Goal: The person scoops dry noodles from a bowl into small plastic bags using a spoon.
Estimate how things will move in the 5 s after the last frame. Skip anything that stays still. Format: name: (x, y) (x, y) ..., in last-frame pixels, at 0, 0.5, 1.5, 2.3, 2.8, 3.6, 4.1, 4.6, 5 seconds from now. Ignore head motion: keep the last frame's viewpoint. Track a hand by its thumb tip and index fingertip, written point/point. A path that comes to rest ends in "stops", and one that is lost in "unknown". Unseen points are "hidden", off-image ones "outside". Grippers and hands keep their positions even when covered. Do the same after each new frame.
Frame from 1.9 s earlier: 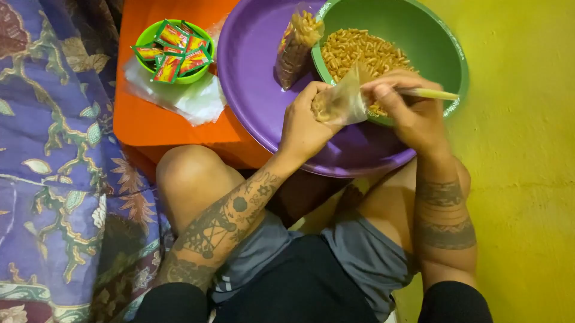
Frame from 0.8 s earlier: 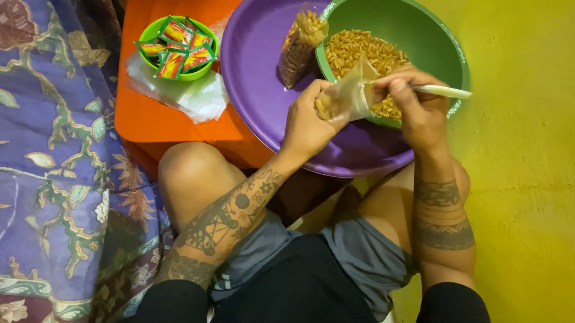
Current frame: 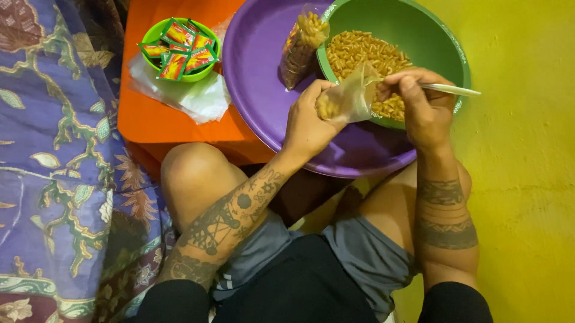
metal spoon: (419, 85) (413, 88) (410, 88) (410, 89) (406, 89) (378, 99) (383, 97) (387, 96) (381, 97)
right hand: (405, 78)/(388, 79) (399, 81)/(383, 83) (398, 81)/(380, 83) (393, 83)/(378, 84) (390, 83)/(375, 83) (361, 97)/(354, 98) (365, 94)/(355, 96) (371, 93)/(360, 92) (365, 95)/(356, 96)

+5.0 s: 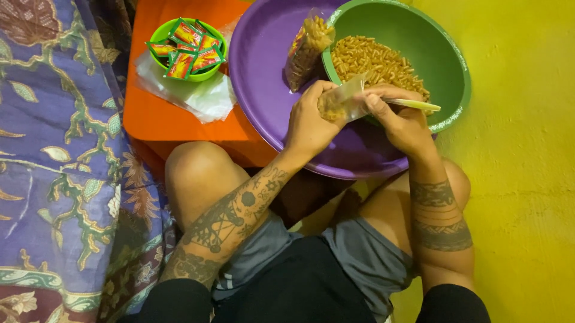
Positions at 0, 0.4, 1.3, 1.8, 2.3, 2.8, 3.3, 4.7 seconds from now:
metal spoon: (385, 100) (392, 96) (439, 73) (422, 82) (437, 78) (438, 76) (381, 95) (378, 109)
small clear plastic bag partly filled with noodles: (342, 102) (342, 101) (345, 95) (320, 80) (338, 93) (348, 108) (343, 109) (337, 126)
left hand: (346, 118)/(340, 95) (346, 117)/(339, 94) (345, 113)/(336, 91) (337, 90)/(330, 76) (351, 115)/(331, 88) (342, 123)/(334, 102) (347, 124)/(335, 104) (330, 106)/(332, 100)
right hand: (368, 97)/(360, 98) (377, 93)/(366, 95) (446, 67)/(426, 62) (411, 79)/(398, 91) (438, 68)/(420, 79) (433, 69)/(415, 82) (368, 92)/(360, 89) (358, 104)/(357, 99)

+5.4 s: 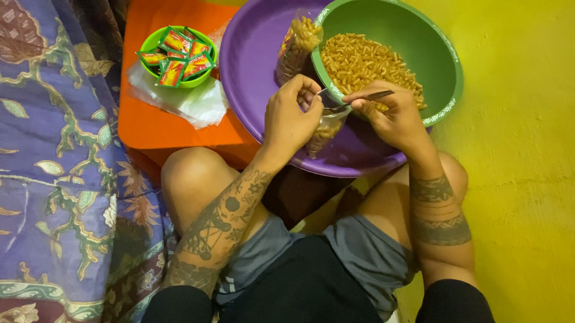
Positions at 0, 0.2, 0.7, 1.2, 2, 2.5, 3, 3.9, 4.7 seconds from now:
metal spoon: (355, 100) (362, 92) (363, 96) (359, 102) (375, 95) (369, 98) (360, 102) (348, 107) (437, 60)
small clear plastic bag partly filled with noodles: (327, 127) (325, 124) (326, 125) (326, 127) (329, 126) (329, 127) (327, 128) (319, 122) (307, 111)
left hand: (317, 102)/(317, 97) (307, 101)/(317, 103) (316, 105)/(325, 99) (318, 111)/(328, 94) (314, 106)/(331, 105) (316, 105)/(335, 101) (314, 102)/(332, 97) (309, 100)/(326, 90) (289, 88)/(303, 75)
right hand: (351, 102)/(347, 100) (363, 95)/(358, 90) (362, 96)/(357, 95) (356, 100)/(348, 103) (372, 92)/(364, 100) (359, 100)/(355, 101) (348, 106)/(346, 106) (335, 110)/(331, 110) (443, 55)/(443, 59)

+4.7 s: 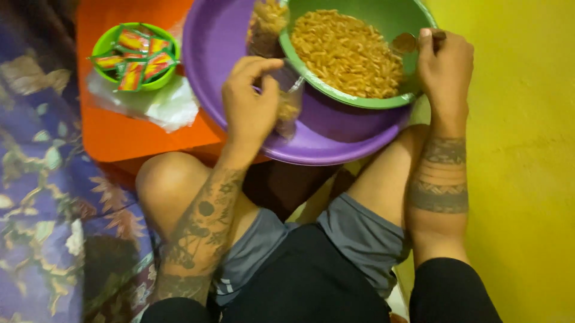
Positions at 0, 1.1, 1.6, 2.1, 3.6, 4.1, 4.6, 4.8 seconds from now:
metal spoon: (420, 39) (387, 47) (409, 45) (397, 56) (378, 76) (383, 65) (398, 67) (376, 83)
small clear plastic bag partly filled with noodles: (287, 103) (296, 105) (308, 111) (312, 99) (324, 105) (337, 110) (328, 89) (321, 82)
left hand: (266, 80)/(280, 65) (283, 84)/(296, 71) (298, 91)/(310, 78) (308, 102)/(315, 74) (328, 154)/(325, 70) (333, 164)/(339, 121) (328, 122)/(321, 87) (321, 112)/(312, 81)
right hand: (426, 33)/(427, 38) (386, 40)/(381, 47) (423, 28)/(408, 41) (410, 39)/(402, 30) (352, 80)/(343, 80) (374, 68)/(357, 77) (382, 67)/(377, 63) (348, 83)/(344, 82)

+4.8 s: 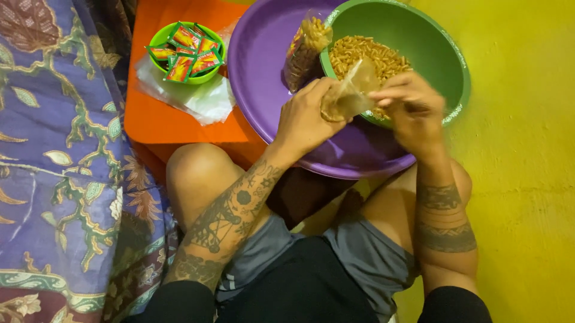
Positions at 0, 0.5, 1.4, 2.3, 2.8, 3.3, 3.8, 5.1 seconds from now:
metal spoon: (402, 99) (395, 100) (403, 86) (406, 82) (405, 86) (399, 90) (395, 96) (411, 88)
small clear plastic bag partly filled with noodles: (349, 93) (342, 91) (347, 94) (347, 93) (348, 95) (347, 98) (345, 104) (358, 115)
left hand: (345, 121)/(340, 92) (342, 117)/(334, 92) (344, 120)/(336, 93) (344, 118)/(336, 92) (344, 118)/(337, 92) (346, 120)/(340, 95) (352, 125)/(347, 97) (350, 164)/(354, 113)
right hand: (376, 96)/(372, 95) (368, 97)/(366, 92) (393, 84)/(377, 83) (405, 82)/(387, 79) (406, 87)/(386, 84) (396, 89)/(374, 85) (383, 99)/(367, 96) (381, 85)/(400, 97)

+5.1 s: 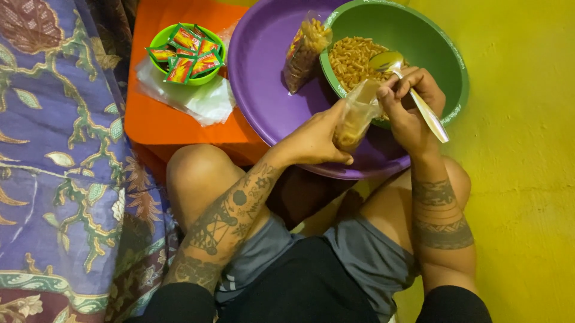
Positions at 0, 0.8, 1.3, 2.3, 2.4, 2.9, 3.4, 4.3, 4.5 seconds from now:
metal spoon: (409, 90) (409, 88) (435, 48) (415, 61) (413, 63) (430, 52) (423, 60) (431, 50) (420, 57)
small clear plastic bag partly filled with noodles: (357, 117) (360, 109) (322, 65) (262, 6) (262, 11) (267, 22) (289, 27) (326, 60) (327, 61)
left hand: (350, 166)/(353, 115) (353, 145)/(353, 116) (330, 100)/(319, 77) (282, 38)/(267, 21) (282, 42)/(268, 22) (295, 47)/(275, 32) (316, 50)/(305, 41) (332, 97)/(327, 75) (332, 97)/(325, 78)
right hand: (379, 87)/(399, 99) (389, 74)/(381, 70) (426, 47)/(422, 49) (401, 64)/(399, 60) (400, 67)/(397, 60) (417, 50)/(413, 50) (419, 58)/(420, 56) (424, 47)/(414, 54) (412, 57)/(409, 58)

